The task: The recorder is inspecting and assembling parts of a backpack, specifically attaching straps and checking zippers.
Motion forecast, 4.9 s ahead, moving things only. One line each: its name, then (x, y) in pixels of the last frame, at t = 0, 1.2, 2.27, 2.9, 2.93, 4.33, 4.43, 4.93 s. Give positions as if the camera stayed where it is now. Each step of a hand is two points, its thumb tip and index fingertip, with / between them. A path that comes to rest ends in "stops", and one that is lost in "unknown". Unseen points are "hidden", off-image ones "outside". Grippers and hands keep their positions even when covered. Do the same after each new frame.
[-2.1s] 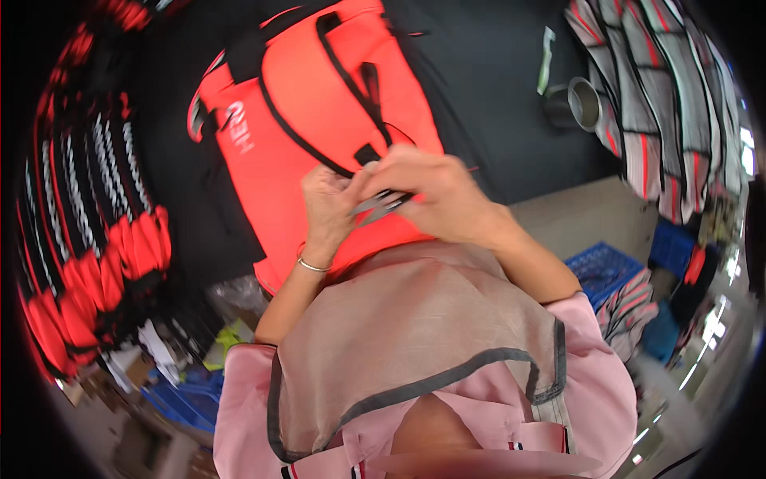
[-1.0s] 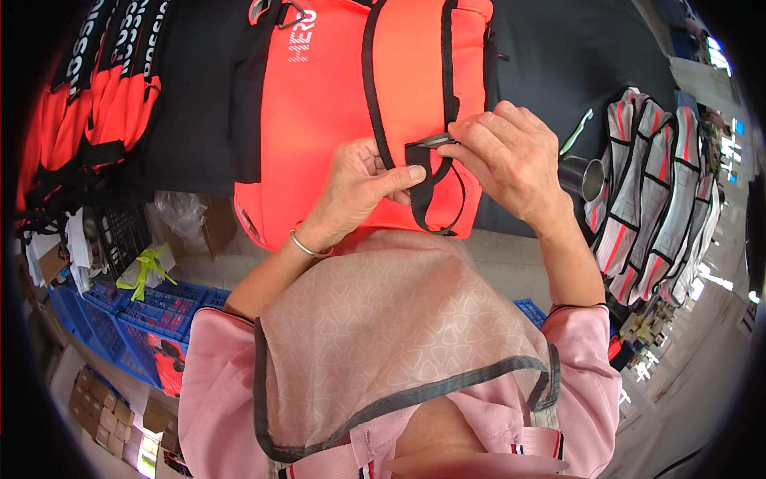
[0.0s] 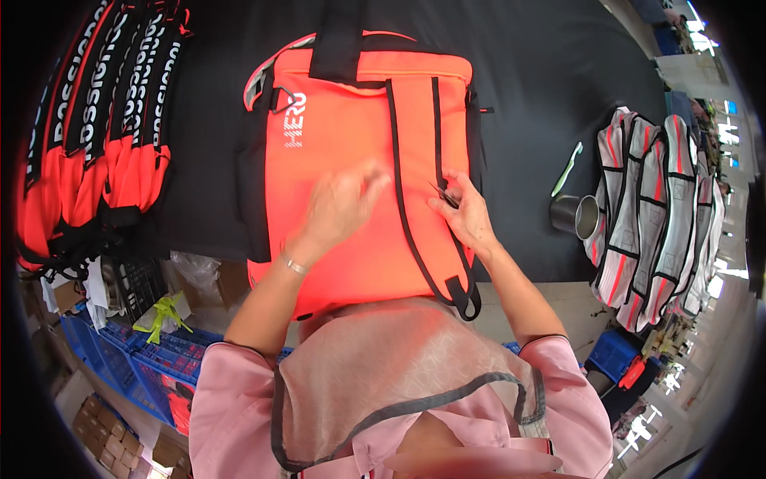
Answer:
black thread snips with orange cord: (445, 194) (367, 76) (383, 143) (406, 182) (406, 183) (423, 276) (453, 259) (435, 161)
left hand: (388, 192)/(381, 180) outside (376, 198)/(367, 179) (380, 199)/(378, 183) (381, 200)/(378, 183) (351, 181)/(341, 170) (361, 180)/(350, 167) (399, 245)/(392, 223)
right hand: (432, 201)/(444, 174) (346, 85)/(363, 98) (368, 150)/(361, 155) (405, 191)/(410, 176) (406, 192)/(410, 177) (419, 287)/(410, 277) (430, 274)/(423, 269) (400, 164)/(418, 172)

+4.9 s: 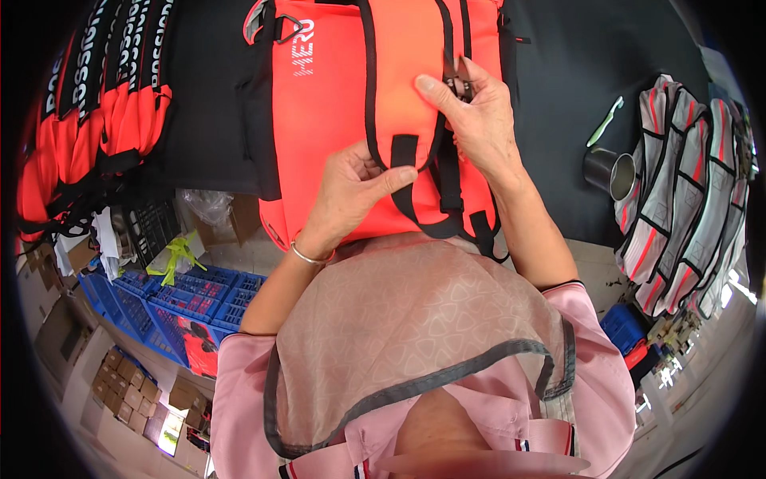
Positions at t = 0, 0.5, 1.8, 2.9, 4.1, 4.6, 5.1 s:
black thread snips with orange cord: (458, 81) (429, 118) (427, 163) (444, 182) (428, 143) (446, 124) (423, 150)
left hand: (413, 174)/(408, 150) (366, 173)/(361, 186) (368, 168)/(362, 181) (392, 174)/(391, 154) (397, 169)/(394, 148) (392, 164)/(390, 146) (392, 163)/(391, 144)
right hand: (417, 81)/(439, 93) (403, 123)/(420, 124) (432, 174)/(440, 152) (420, 149)/(417, 151) (420, 148)/(436, 136) (427, 139)/(442, 117) (425, 149)/(414, 139)

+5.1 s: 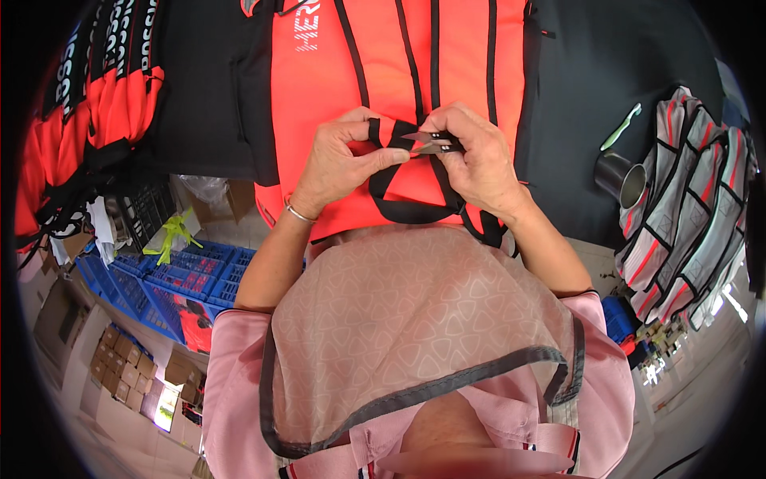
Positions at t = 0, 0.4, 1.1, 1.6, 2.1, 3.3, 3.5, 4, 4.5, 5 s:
black thread snips with orange cord: (436, 143) (517, 218) (478, 89) (480, 49) outside (582, 47) stops
green and white toothbrush: (620, 127) (620, 127) (620, 127) (620, 127) (620, 127) (618, 97) (632, 117) (646, 193) (624, 189) (628, 199)
left hand: (402, 155)/(401, 135) (407, 144)/(405, 126) (417, 135)/(394, 130) (324, 199)/(323, 210) (392, 1)/outside unknown
right hand: (439, 143)/(429, 133) (495, 240)/(518, 222) (445, 86)/(445, 100) (446, 70)/(443, 56) outside (589, 104)/(608, 102) (603, 136)/(607, 129) (640, 214)/(639, 211) (625, 201)/(621, 202) (629, 225)/(626, 225)

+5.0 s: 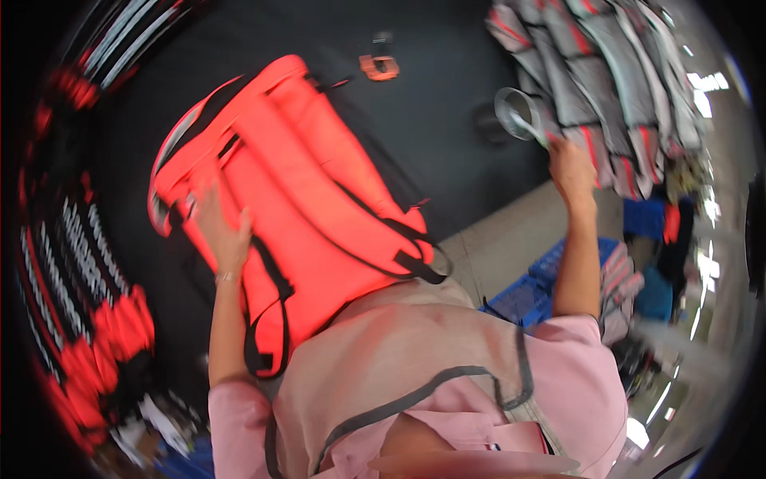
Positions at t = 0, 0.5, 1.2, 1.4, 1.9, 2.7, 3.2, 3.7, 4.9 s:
green and white toothbrush: (533, 129) (382, 78) (262, 100) (268, 96) (258, 103) (187, 174) (222, 143) (201, 161) (157, 256)
left hand: (245, 210)/(213, 181) (258, 133)/(220, 111) (324, 181)/(295, 150) (325, 181)/(296, 147) (315, 186)/(285, 152) (267, 198)/(232, 180) (265, 202)/(232, 184) (263, 198)/(232, 182) (209, 285)/(215, 279)
right hand: (556, 147)/(555, 149) (448, 94)/(443, 84) (313, 72)/(315, 67) (317, 69)/(319, 63) (305, 77)/(309, 70) (226, 144)/(227, 134) (266, 110)/(269, 102) (239, 128)/(242, 121) (200, 265)/(190, 230)

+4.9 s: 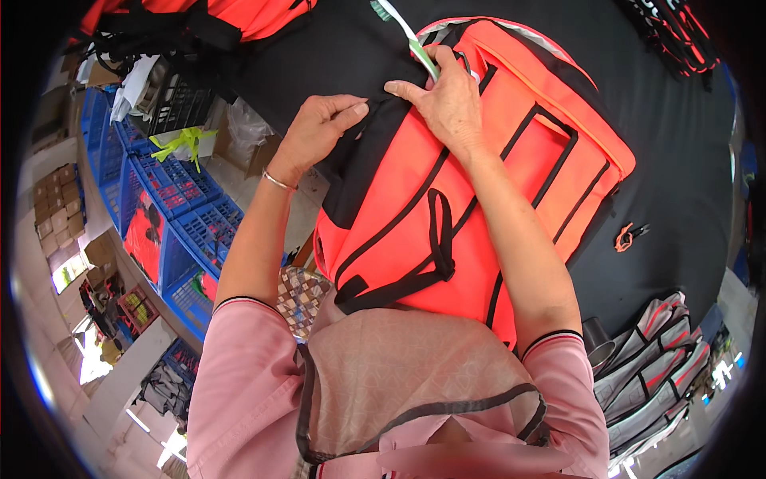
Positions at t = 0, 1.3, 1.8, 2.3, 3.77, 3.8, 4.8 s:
orange HERO backpack: (467, 186) (454, 188) (458, 193) (473, 194) (474, 170) (472, 169) hidden
green and white toothbrush: (407, 34) (330, 95) (405, 72) (426, 70) (647, 266) stops
left hand: (366, 107)/(369, 108) (336, 165)/(344, 162) (358, 225)/(346, 200) (368, 214)/(343, 191) (356, 135)/(326, 97) (368, 124)/(337, 85) unknown
right hand: (389, 88)/(425, 60) (338, 140)/(368, 114) (393, 105)/(398, 88) (418, 108)/(424, 88) (611, 238)/(615, 239) (597, 224)/(598, 223) unknown

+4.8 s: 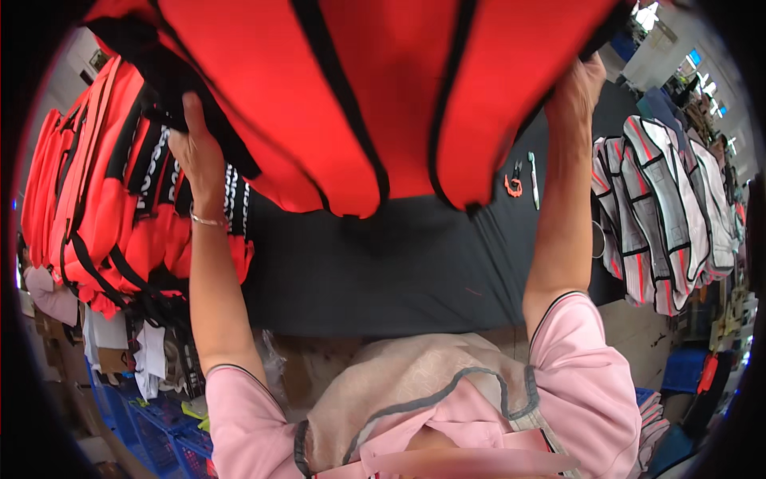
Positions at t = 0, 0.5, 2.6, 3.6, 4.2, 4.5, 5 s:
orange HERO backpack: (377, 78) (383, 195) (85, 171) (82, 174) hidden hidden hidden
gray inside-out backpack with black trim: (680, 204) (680, 204) (680, 204) (680, 204) (680, 204) (682, 189) (702, 133)
left hand: (190, 91)/(209, 102) (293, 185)/(283, 199) (45, 236)/(42, 215) (133, 287)/(129, 278) (366, 280)/(368, 278) (417, 275)/(418, 274) (442, 249)/(448, 229)
right hand: (560, 24)/(550, 21) (479, 165)/(477, 168) (117, 128)/(132, 107) (438, 249)/(435, 240) (671, 214)/(683, 207) (672, 210)/(677, 217) (716, 135)/(724, 139)

